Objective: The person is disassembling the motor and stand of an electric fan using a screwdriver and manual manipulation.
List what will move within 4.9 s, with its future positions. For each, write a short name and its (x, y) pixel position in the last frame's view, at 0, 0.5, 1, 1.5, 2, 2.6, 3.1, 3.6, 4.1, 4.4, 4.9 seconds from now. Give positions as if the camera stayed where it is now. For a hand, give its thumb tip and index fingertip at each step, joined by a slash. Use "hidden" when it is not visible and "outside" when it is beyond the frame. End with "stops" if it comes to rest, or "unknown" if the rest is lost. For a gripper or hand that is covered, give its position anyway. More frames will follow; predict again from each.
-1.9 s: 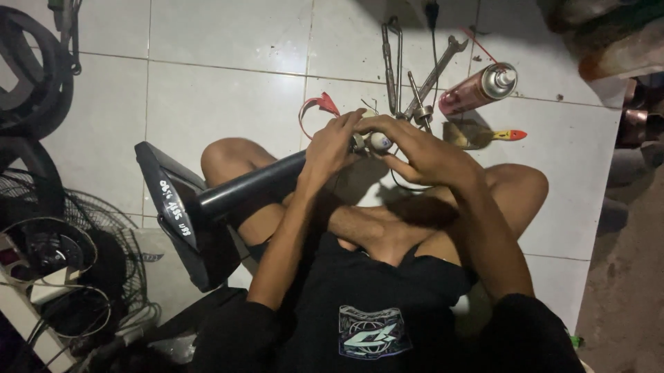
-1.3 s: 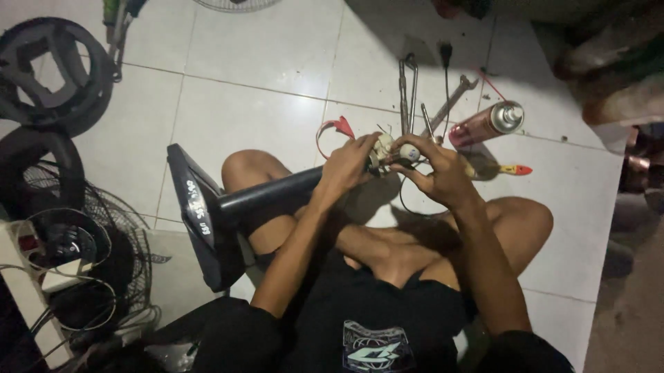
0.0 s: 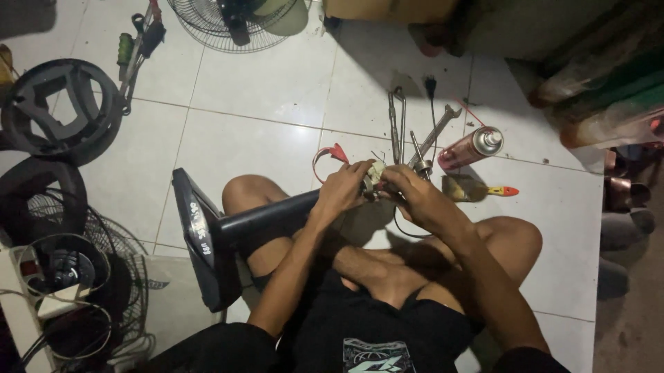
red-handled screwdriver: (386, 188) (389, 183) (391, 193) (406, 185) (422, 177) (407, 172) (406, 172) hidden hidden hidden (396, 167)
left hand: (359, 199)/(370, 162) (362, 201)/(369, 163) (368, 203)/(370, 165) (368, 200)/(369, 164) (369, 200)/(371, 161) (378, 200)/(371, 163) (378, 200)/(369, 163) (372, 202)/(369, 168) (371, 202)/(365, 166) stops
right hand: (388, 194)/(379, 173) (385, 194)/(386, 174) (398, 203)/(397, 203) (392, 207)/(395, 213) (442, 180)/(439, 188) (426, 180)/(422, 181) (422, 181)/(420, 181) (390, 169)/(388, 172) (382, 176)/(384, 172) (388, 167)/(387, 172) (404, 169)/(408, 166)

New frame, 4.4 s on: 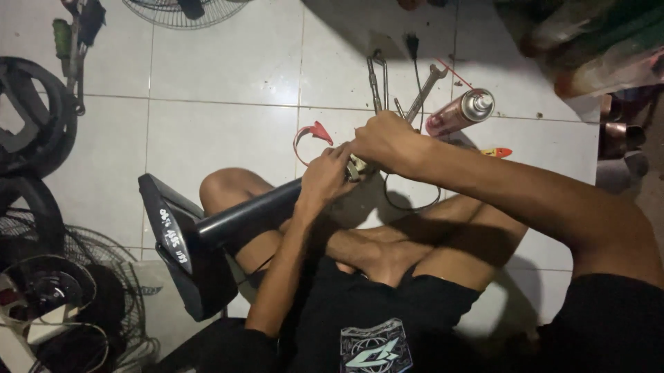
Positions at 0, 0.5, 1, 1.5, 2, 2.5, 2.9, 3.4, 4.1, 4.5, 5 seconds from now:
red-handled screwdriver: hidden (383, 144) (383, 137) (381, 128) (382, 134) (384, 140) (395, 148) (391, 150) (394, 144) (388, 151) (385, 143)
right hand: (374, 145)/(375, 150) (392, 145)/(396, 142) (384, 142)/(387, 127) (368, 111)/(368, 129) (380, 137)/(376, 120) (389, 136)/(387, 122) (382, 145)/(396, 141) (381, 160)/(395, 142) (395, 146)/(389, 133) (375, 155)/(389, 141) (384, 147)/(374, 127)

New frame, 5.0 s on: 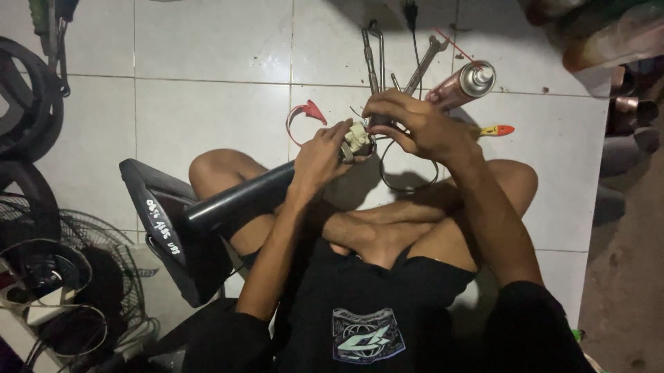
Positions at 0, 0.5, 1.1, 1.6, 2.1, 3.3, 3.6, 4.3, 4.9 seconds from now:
black fan stand with motor: (244, 196) (245, 194) (244, 198) (245, 197) (243, 197) (245, 197) (246, 196) (258, 198) (253, 192)
red-handled screwdriver: (378, 124) (377, 131) (379, 131) (380, 134) (382, 132) (391, 136) (394, 147) (402, 174) (408, 178)
left hand: (349, 165)/(351, 121) (347, 162)/(349, 120) (344, 167)/(348, 122) (347, 166)/(349, 122) (344, 165)/(348, 122) (344, 173)/(354, 125) (347, 176)/(357, 130) (348, 145)/(352, 138) (335, 146)/(347, 124)
right hand: (376, 129)/(365, 107) (372, 138)/(364, 118) (383, 138)/(380, 118) (380, 145)/(380, 126) (391, 139)/(381, 125) (397, 142)/(399, 125) (402, 160)/(402, 156) (403, 179)/(389, 163) (405, 183)/(406, 172)

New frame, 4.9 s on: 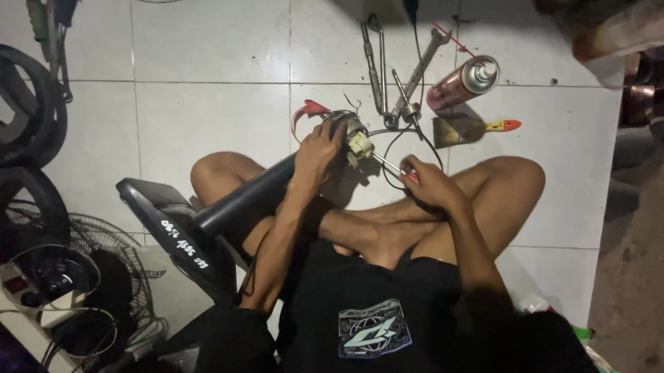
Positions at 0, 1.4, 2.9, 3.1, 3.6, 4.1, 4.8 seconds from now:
red-handled screwdriver: (408, 175) (407, 208) (374, 175) (372, 175) (371, 175) (375, 177) (382, 183)
left hand: (332, 144)/(345, 122) (335, 160)/(342, 144) (322, 142)/(332, 130) (320, 140)/(332, 130) (320, 140)/(333, 129) (344, 132)/(332, 120) (350, 158)/(362, 149)
right hand: (404, 180)/(405, 168) (391, 201)/(394, 209) (374, 185)/(369, 168) (373, 186)/(369, 171) (371, 185)/(365, 167) (368, 179)/(369, 164) (384, 173)/(375, 183)

